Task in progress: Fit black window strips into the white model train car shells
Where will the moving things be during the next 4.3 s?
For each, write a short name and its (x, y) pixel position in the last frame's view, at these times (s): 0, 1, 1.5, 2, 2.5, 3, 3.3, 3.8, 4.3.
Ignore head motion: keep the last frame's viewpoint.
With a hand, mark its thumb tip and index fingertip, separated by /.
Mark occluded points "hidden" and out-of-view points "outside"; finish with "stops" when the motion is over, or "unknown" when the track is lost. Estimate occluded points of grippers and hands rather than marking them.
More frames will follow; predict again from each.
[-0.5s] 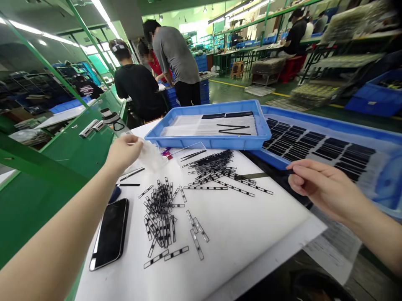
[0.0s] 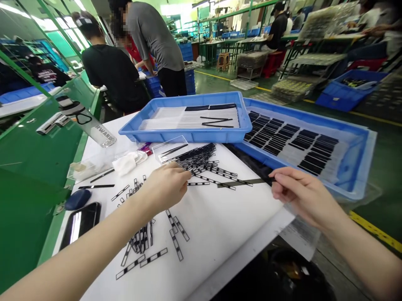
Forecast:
dark tinted window strip: (246, 182) (240, 179) (170, 228) (161, 232) (150, 230) (156, 218) (165, 234) (156, 218) (157, 221)
black window frame strip: (190, 184) (125, 205) (150, 217) (156, 229) (146, 228) (165, 221) (155, 207) (163, 214) (166, 213)
left hand: (182, 180)/(187, 184) (128, 205)/(122, 193) (140, 220)/(134, 198) (155, 226)/(154, 217) (141, 220)/(145, 217) (156, 218)/(161, 215) (145, 216)/(149, 205) (155, 217)/(153, 212) (158, 218)/(157, 214)
right hand: (273, 173)/(269, 176) (250, 128)/(255, 136) (157, 182)/(165, 189) (159, 185)/(162, 193) (156, 194)/(155, 200) (157, 194)/(155, 199) (158, 191)/(157, 185) (162, 197)/(155, 186) (161, 201)/(157, 185)

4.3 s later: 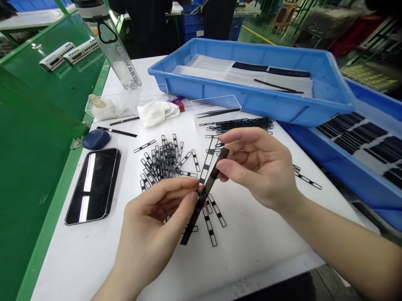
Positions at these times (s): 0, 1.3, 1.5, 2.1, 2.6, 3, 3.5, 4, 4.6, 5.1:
dark tinted window strip: (205, 195) (210, 184) (207, 186) (208, 176) (207, 170) (206, 155) (198, 157) (195, 157) (199, 156) (190, 153)
black window frame strip: (201, 184) (205, 181) (204, 180) (206, 175) (207, 170) (206, 155) (198, 156) (195, 156) (199, 153) (186, 154)
left hand: (204, 190)/(199, 184) (197, 196)/(202, 196) (196, 196)/(199, 196) (207, 205)/(198, 197) (195, 195)/(191, 187) (174, 180)/(163, 174) (153, 176)/(142, 174) (141, 174)/(142, 169) (143, 173)/(132, 171) unknown
right hand: (215, 169)/(221, 144) (219, 153)/(221, 135) (223, 146)/(218, 139) (220, 149)/(216, 142) (220, 149)/(221, 137) (237, 132)/(240, 121) (240, 137)/(244, 126) (246, 133)/(247, 127) (241, 143)/(251, 130) (231, 159)/(249, 133)

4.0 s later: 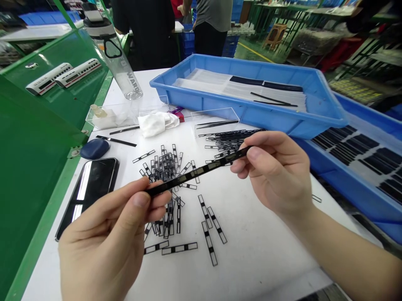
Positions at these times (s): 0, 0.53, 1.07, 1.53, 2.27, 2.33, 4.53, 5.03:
dark tinted window strip: (197, 172) (201, 172) (192, 170) (186, 190) (195, 207) (195, 207) (198, 188) (204, 185)
black window frame strip: (197, 171) (201, 169) (188, 169) (179, 168) (210, 192) (209, 192) (200, 172) (205, 173)
left hand: (142, 188)/(143, 184) (144, 188)/(133, 186) unknown
right hand: (247, 149)/(248, 145) (243, 160)/(252, 149) (233, 176)/(251, 153) (225, 217)/(247, 215) (213, 220)/(214, 208) (216, 212)/(216, 208) (220, 187)/(210, 187) (220, 187)/(216, 187)

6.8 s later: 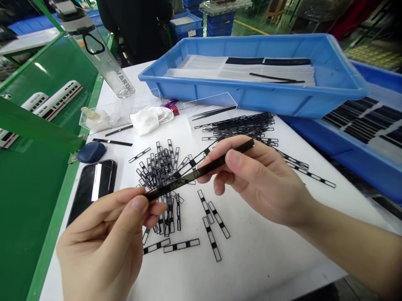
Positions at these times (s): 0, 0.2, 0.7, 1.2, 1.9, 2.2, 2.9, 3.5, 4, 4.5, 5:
dark tinted window strip: (198, 173) (199, 174) (201, 169) (198, 170) (201, 167) (200, 167) (193, 170) (185, 171) (182, 169) (178, 191) (183, 199)
black window frame strip: (195, 160) (196, 163) (198, 162) (195, 162) (199, 160) (199, 165) (193, 169) (185, 170) (182, 168) (178, 189) (183, 196)
left hand: (145, 195)/(140, 193) (145, 192)/(139, 190) (140, 196)/(134, 189) (145, 192)/(139, 189) (148, 189)/(141, 189) (160, 198)/(151, 194) (147, 194)/(140, 188) (131, 193)/(127, 186) (130, 194)/(119, 183) (114, 207)/(93, 207) (114, 216)/(91, 225)
right hand: (225, 153)/(212, 158) (224, 155)/(214, 161) (225, 160)/(215, 154) (222, 156)/(209, 156) (223, 157)/(213, 150) (223, 144)/(221, 131) (227, 142)/(221, 139) (216, 155)/(218, 156) (222, 149)/(223, 155) (229, 182)/(229, 170) (233, 187)/(235, 185)

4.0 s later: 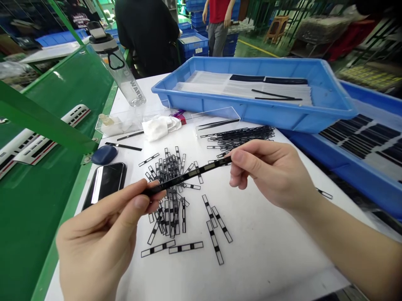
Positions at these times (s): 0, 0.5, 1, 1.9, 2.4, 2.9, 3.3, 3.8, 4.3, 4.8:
dark tinted window strip: (193, 173) (191, 191) (196, 197) (197, 194) (199, 200) (200, 206) (203, 196) (201, 201) (205, 214) (206, 213)
black window frame strip: (193, 172) (191, 189) (196, 195) (197, 193) (199, 197) (200, 204) (203, 195) (201, 200) (205, 213) (206, 212)
left hand: (147, 193)/(139, 183) (135, 203)/(120, 201) (134, 211)/(124, 213) (154, 217)/(124, 221) (142, 219)/(113, 245) (153, 220)/(139, 222) (160, 213)/(153, 207) (170, 217)/(162, 215) (183, 222)/(168, 239) (181, 222)/(183, 235)
right hand: (229, 157)/(229, 162) (234, 185)/(235, 174) (238, 190)/(240, 187) (244, 173)/(247, 169) (245, 183)/(242, 188) (236, 199)/(229, 196) (229, 192)/(226, 198) (220, 201)/(218, 198) (213, 217)/(214, 214) (214, 215)/(214, 211)

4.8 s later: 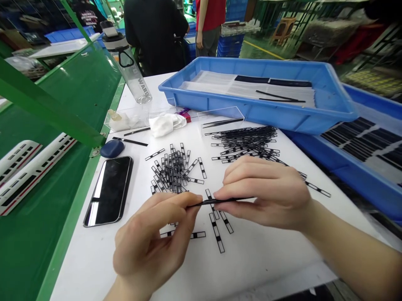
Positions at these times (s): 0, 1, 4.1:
dark tinted window strip: (210, 201) (208, 201) (243, 146)
black window frame strip: (210, 201) (208, 200) (243, 145)
white train car shell: (36, 171) (36, 171) outside
left hand: (187, 209)/(190, 218) (192, 206)/(164, 236) outside
right hand: (218, 203)/(219, 199) (216, 204)/(223, 200) (253, 152)/(257, 149)

